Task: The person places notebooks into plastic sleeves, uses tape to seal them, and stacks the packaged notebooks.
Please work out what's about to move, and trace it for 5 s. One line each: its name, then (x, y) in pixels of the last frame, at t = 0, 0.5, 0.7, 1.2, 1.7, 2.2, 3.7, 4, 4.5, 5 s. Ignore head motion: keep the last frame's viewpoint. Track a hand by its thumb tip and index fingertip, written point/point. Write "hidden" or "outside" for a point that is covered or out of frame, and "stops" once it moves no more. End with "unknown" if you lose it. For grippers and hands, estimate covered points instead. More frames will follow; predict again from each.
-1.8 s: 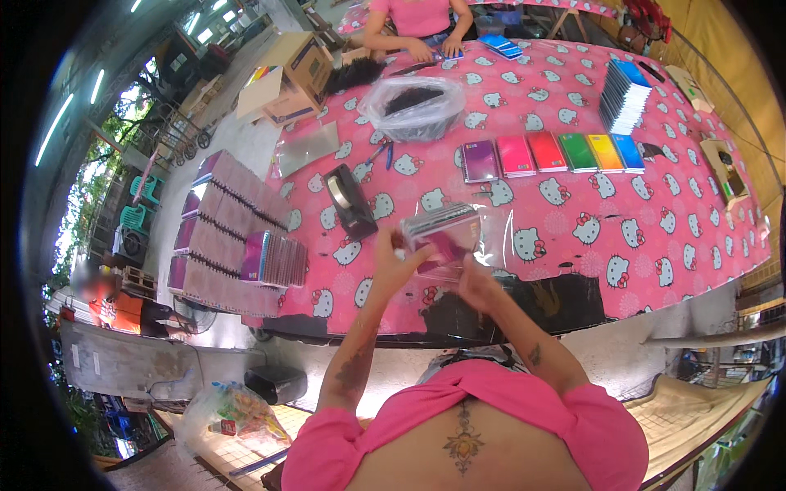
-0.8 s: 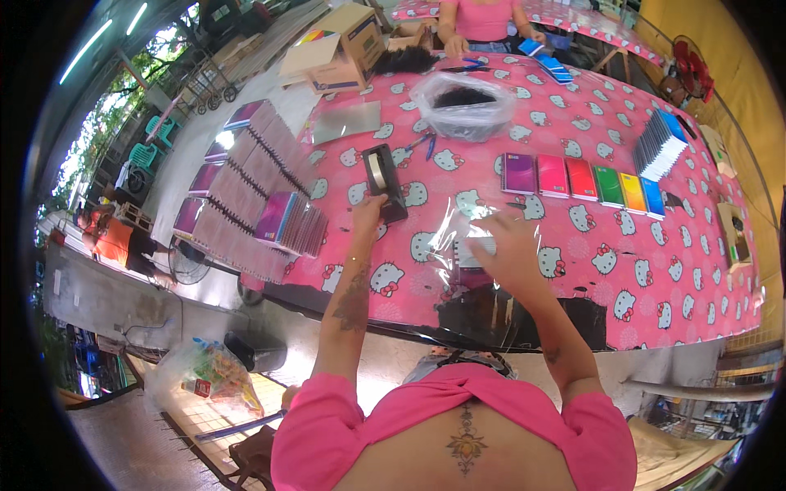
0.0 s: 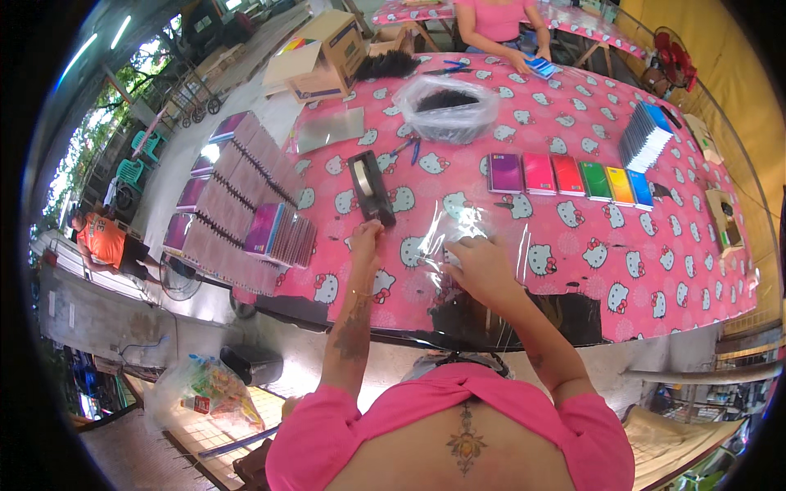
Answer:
plastic-wrapped pack of notebooks: (467, 252) (441, 264) (449, 271) (466, 269) (470, 267) (470, 264) (467, 264) stops
left hand: (371, 222)/(376, 222) (438, 250)/(448, 223) (450, 243)/(456, 236) (474, 240)/(480, 236) (476, 245)/(484, 242) (473, 236)/(456, 201) (381, 201)/(373, 200) (372, 211)/(369, 208) (469, 241)/(465, 230) (459, 228)/(458, 223)
right hand: (447, 269)/(449, 248) (441, 263)/(440, 248) (467, 266)/(466, 237) (490, 270)/(499, 238) (481, 283)/(475, 261) (482, 251)/(481, 233) (474, 254)/(478, 234) (476, 253)/(480, 234) (477, 253)/(482, 231) (490, 249)/(493, 230)

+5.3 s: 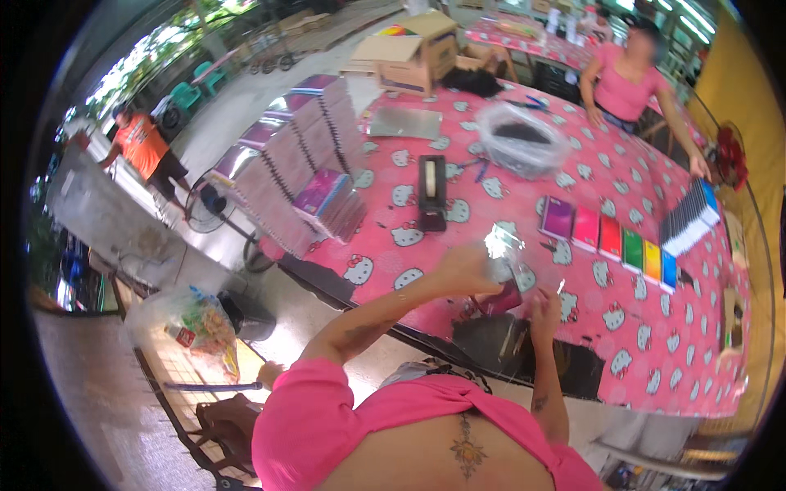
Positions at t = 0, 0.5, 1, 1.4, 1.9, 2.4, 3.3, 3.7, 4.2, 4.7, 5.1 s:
plastic-wrapped pack of notebooks: (497, 288) (310, 182) (319, 182) stops
blue spiral notebook: (668, 271) (668, 271) (668, 271) (668, 271) (668, 271) (646, 328) (659, 320) stops
yellow spiral notebook: (652, 260) (652, 260) (652, 260) (652, 260) (652, 260) (674, 306) (688, 326) stops
red spiral notebook: (610, 237) (610, 237) (610, 237) (610, 237) (610, 237) (610, 237) (600, 241) (585, 288) (645, 330) stops
red spiral notebook: hidden hidden hidden hidden hidden hidden (602, 235) (609, 240) (638, 335) (637, 334) hidden
pink spiral notebook: (586, 228) (586, 228) (586, 228) (586, 228) (586, 228) (586, 228) (586, 228) (586, 228) (586, 228) (590, 221) (643, 330)
left hand: (498, 287)/(480, 261) (296, 211)/(303, 212) (486, 312)/(488, 283) (517, 291)/(513, 260) (645, 292)/(655, 275) (663, 288)/(662, 282) (578, 239)/(574, 236) (562, 291)/(564, 279) (614, 330)/(622, 317) (580, 241)/(588, 231) (614, 365)/(631, 356)
right hand: (539, 300)/(542, 290) (539, 315)/(553, 303) (510, 306)/(531, 292) (610, 321)/(628, 309) (661, 295)/(664, 282) (636, 342)/(638, 334) (601, 255)/(605, 240) (613, 242)/(614, 228) (631, 355)/(637, 347) (633, 353)/(637, 349) (625, 356)/(638, 342)

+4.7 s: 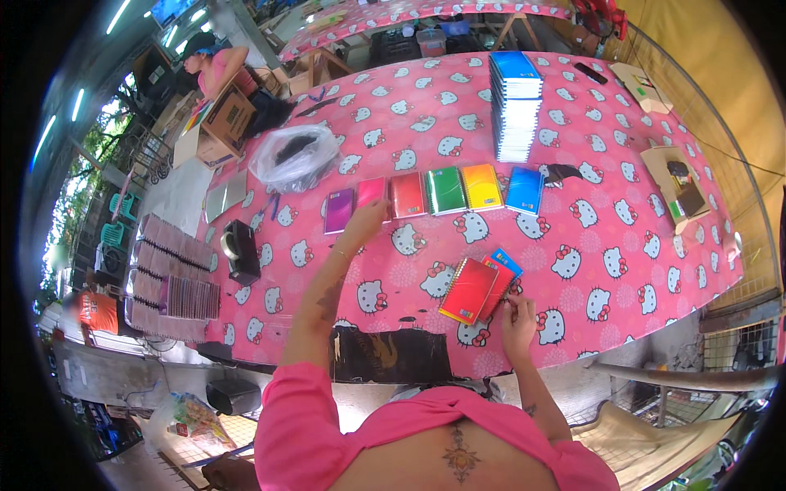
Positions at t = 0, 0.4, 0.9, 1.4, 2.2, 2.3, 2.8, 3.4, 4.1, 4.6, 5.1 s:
blue spiral notebook: (506, 263) (506, 263) (506, 263) (506, 263) hidden hidden hidden (494, 251) (418, 350) (411, 349) (398, 355)
pink spiral notebook: (372, 196) (479, 287) (473, 286) (473, 286) hidden hidden hidden hidden hidden hidden hidden
purple spiral notebook: (338, 210) (338, 210) (333, 206) (490, 295) (506, 300) (506, 300) hidden hidden hidden hidden hidden
green spiral notebook: (445, 190) (445, 190) (441, 188) (505, 190) (475, 297) (475, 297) (475, 297) hidden hidden hidden hidden
yellow spiral notebook: (481, 187) (481, 187) (481, 187) (481, 187) (483, 184) (488, 184) (498, 281) (490, 309) hidden hidden hidden
purple spiral notebook: hidden hidden hidden (337, 213) (337, 213) (344, 207) (416, 212) (478, 278) (389, 328) hidden hidden
left hand: (382, 217)/(389, 202) (476, 332)/(494, 315) (338, 224)/(335, 206) (474, 341)/(482, 318) (387, 223)/(375, 206) (352, 222)/(341, 216) (397, 227)/(399, 209) (479, 280)/(469, 266) (409, 349)/(404, 310) (417, 349)/(406, 311) (424, 357)/(395, 300)
right hand: (508, 306)/(511, 299) (494, 314)/(505, 292) (455, 214)/(451, 196) (538, 187)/(535, 177) (473, 205)/(478, 191) (476, 206)/(483, 195) (518, 275)/(513, 265) (480, 278)/(492, 271) (420, 356)/(446, 302) (400, 349)/(432, 306) (402, 349)/(421, 314)

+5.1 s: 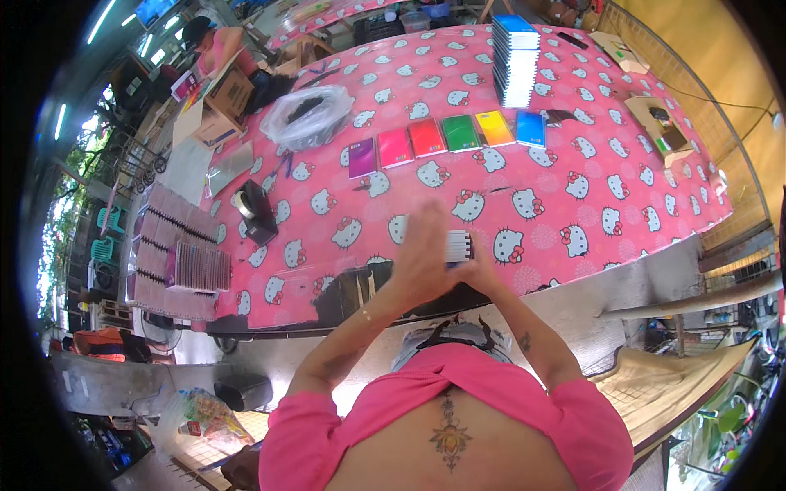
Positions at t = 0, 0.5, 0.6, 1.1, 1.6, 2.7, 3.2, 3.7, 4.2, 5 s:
clear plastic wrapping sheet: hidden hidden hidden (327, 249) (345, 237) (334, 245) (335, 235) (336, 232) (328, 231) (337, 228)
blue spiral notebook: (440, 278) (428, 285) (399, 267) (302, 279) (341, 241) (328, 244) stops
left hand: (469, 270)/(441, 207) (437, 271)/(414, 239) (393, 254)/(367, 240) (285, 267)/(291, 276) (332, 227)/(326, 244) (308, 290)/(308, 279) (303, 246)/(306, 241) (307, 245)/(311, 245) (298, 240)/(303, 239) (331, 213)/(331, 202)
right hand: (441, 275)/(454, 237) (426, 276)/(429, 241) (415, 267)/(432, 225) (357, 283)/(354, 247) (382, 265)/(375, 234) (352, 289)/(351, 278) (369, 242)/(372, 245) (363, 242)/(365, 245) (317, 286)/(313, 258) (321, 282)/(316, 255)

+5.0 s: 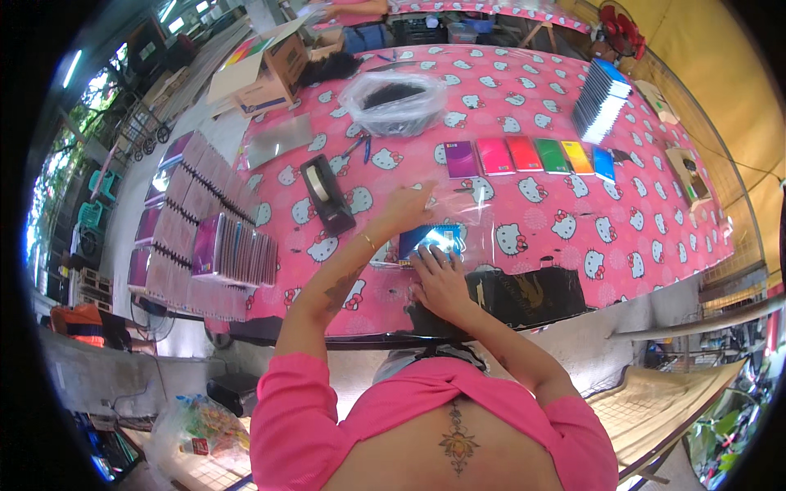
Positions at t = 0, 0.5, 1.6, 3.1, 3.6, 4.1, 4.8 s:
clear plastic wrapping sheet: (440, 228) (436, 243) (430, 242) (443, 238) (435, 233) stops
left hand: (430, 210)/(429, 199) (428, 253)/(430, 245) (328, 210)/(323, 209) (420, 256)/(414, 237) (321, 213)/(308, 212) (327, 235)/(325, 232) (403, 227)/(410, 215)
right hand: (416, 286)/(416, 256) (415, 288)/(415, 260) (442, 268)/(440, 247) (436, 194)/(426, 203) (449, 223)/(443, 209) (427, 238)/(416, 215) (453, 219)/(451, 193)

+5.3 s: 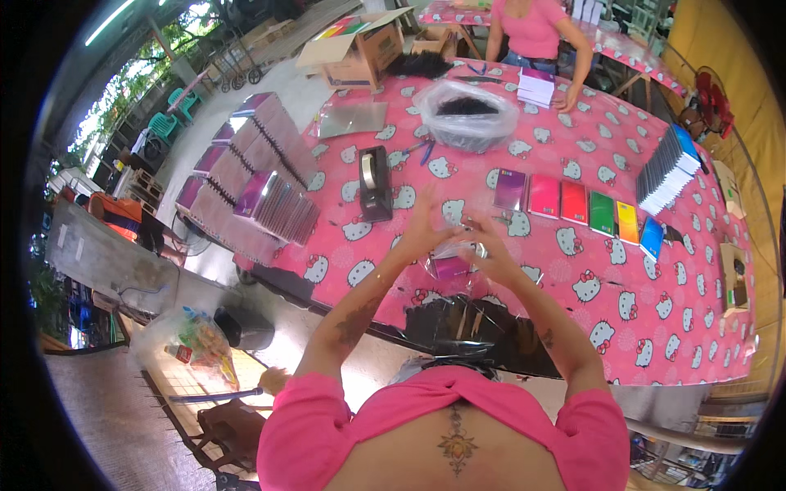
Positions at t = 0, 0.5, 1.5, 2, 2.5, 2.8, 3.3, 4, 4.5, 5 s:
clear plastic wrapping sheet: (452, 259) (451, 251) (452, 257) (446, 255) (452, 256) (450, 254) (459, 249) (471, 254) (458, 254) (458, 262)
left hand: (456, 225)/(439, 182) (441, 238)/(446, 235) (447, 237)/(439, 228) (365, 194)/(358, 196) (374, 207)/(368, 204) (446, 229)/(444, 222) (463, 247)/(451, 213) (457, 279)/(437, 234) (364, 201)/(365, 200) (364, 216)/(365, 213)
right hand: (456, 263)/(451, 244) (454, 226)/(452, 220) (458, 241)/(464, 217) (454, 243)/(458, 222) (462, 242)/(468, 221) (460, 244)/(466, 222) (472, 239)/(478, 223) (471, 276)/(478, 245) (455, 264)/(456, 246) (449, 271)/(453, 256)

